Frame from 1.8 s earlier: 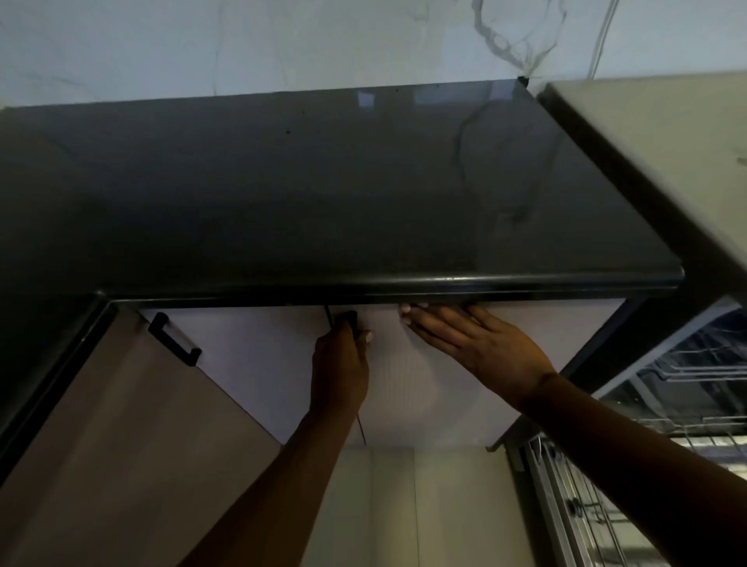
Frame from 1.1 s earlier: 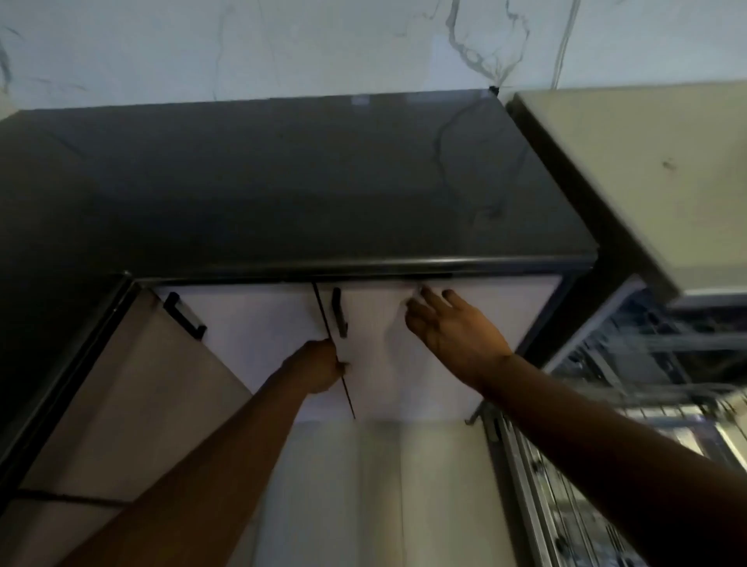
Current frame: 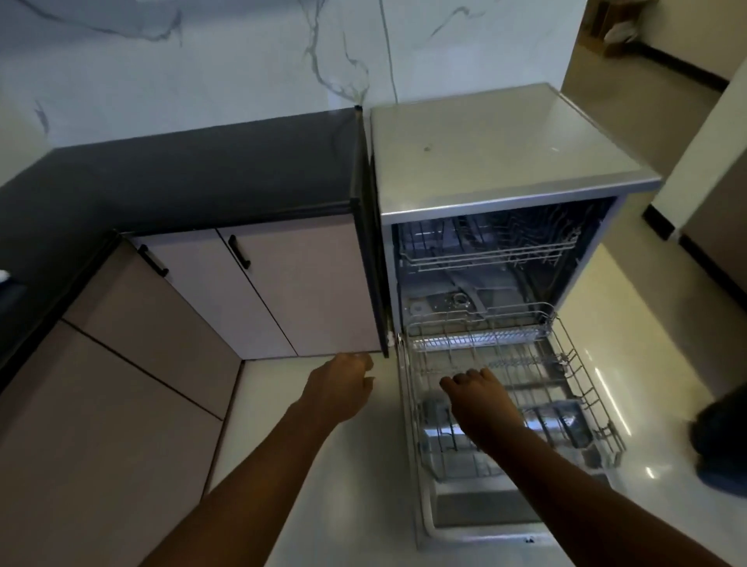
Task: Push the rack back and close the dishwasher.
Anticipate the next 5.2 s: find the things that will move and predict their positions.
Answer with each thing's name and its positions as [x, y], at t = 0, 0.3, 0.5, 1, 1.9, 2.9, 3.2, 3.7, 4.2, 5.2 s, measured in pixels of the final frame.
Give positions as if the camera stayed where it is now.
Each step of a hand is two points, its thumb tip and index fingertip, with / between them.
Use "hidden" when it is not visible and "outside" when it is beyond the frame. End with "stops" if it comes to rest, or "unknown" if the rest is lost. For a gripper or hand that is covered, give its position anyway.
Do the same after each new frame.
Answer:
wire dishwasher rack with cutlery basket: [508, 386] [508, 386] [508, 386] [508, 386] [497, 364] [484, 311] [480, 295] [479, 284] stops
silver dishwasher door: [511, 430] [511, 430] [511, 430] [511, 430] [511, 430] [511, 430] [511, 430] [511, 430] [511, 430] [489, 415]
left hand: [373, 374]/[370, 359] [418, 467]/[407, 454] [451, 503]/[438, 489] [521, 487]/[509, 481] [513, 431]/[519, 424] [477, 364]/[479, 337] [472, 333]/[473, 309] [464, 307]/[468, 288] [489, 382]/[492, 376] [521, 566]/[509, 501]
right hand: [456, 399]/[444, 380] [570, 537]/[545, 510] outside/[577, 542] [600, 525]/[579, 494] [549, 440]/[539, 430] [515, 368]/[506, 339] [508, 336]/[498, 310] [501, 310]/[491, 287] [502, 386]/[499, 377] [555, 559]/[537, 502]

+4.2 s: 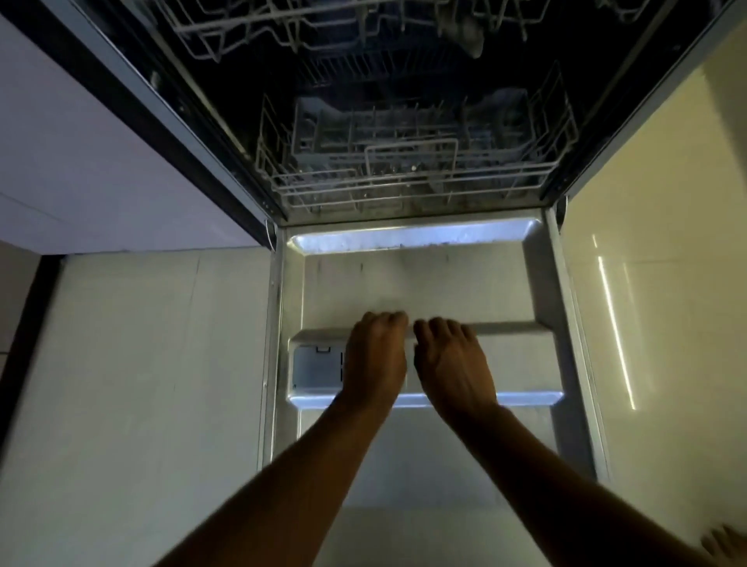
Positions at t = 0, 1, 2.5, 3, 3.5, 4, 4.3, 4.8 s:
silver dishwasher door: [426, 386] [427, 365] [449, 267] [447, 176] [449, 77] outside [428, 21] [429, 23]
left hand: [399, 347]/[407, 335] outside/[410, 540] unknown
right hand: [427, 355]/[423, 335] outside/[459, 548] unknown

